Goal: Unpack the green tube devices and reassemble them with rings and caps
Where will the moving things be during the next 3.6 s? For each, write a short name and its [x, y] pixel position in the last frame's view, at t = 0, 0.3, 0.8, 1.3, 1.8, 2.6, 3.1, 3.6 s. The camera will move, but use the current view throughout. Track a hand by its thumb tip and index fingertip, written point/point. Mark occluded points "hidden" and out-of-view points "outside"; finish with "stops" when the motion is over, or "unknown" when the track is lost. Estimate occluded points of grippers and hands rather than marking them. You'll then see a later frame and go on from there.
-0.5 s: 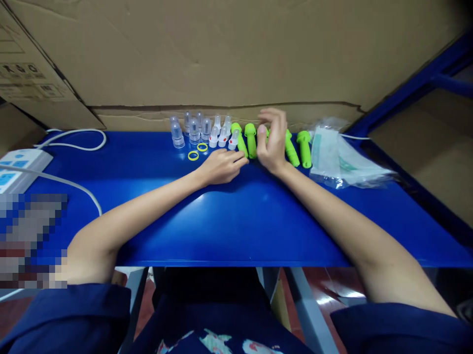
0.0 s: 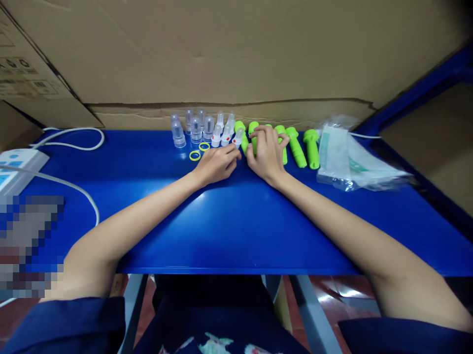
green tube device: [296, 148] [296, 148] [296, 148] [296, 148] [300, 148] [299, 122] [244, 162] [248, 180]
left hand: [233, 158]/[239, 159] [231, 158]/[236, 159] [229, 157]/[233, 157] [209, 139]/[211, 133] [197, 152]/[198, 147] [198, 150]/[199, 153] [228, 154]/[219, 155] [239, 172]/[228, 162]
right hand: [250, 146]/[248, 137] [244, 148]/[247, 145] [270, 132]/[272, 128] [292, 137]/[301, 133] [295, 129]/[300, 126] [288, 125]/[297, 106] [236, 164]/[232, 146] [233, 177]/[222, 156]

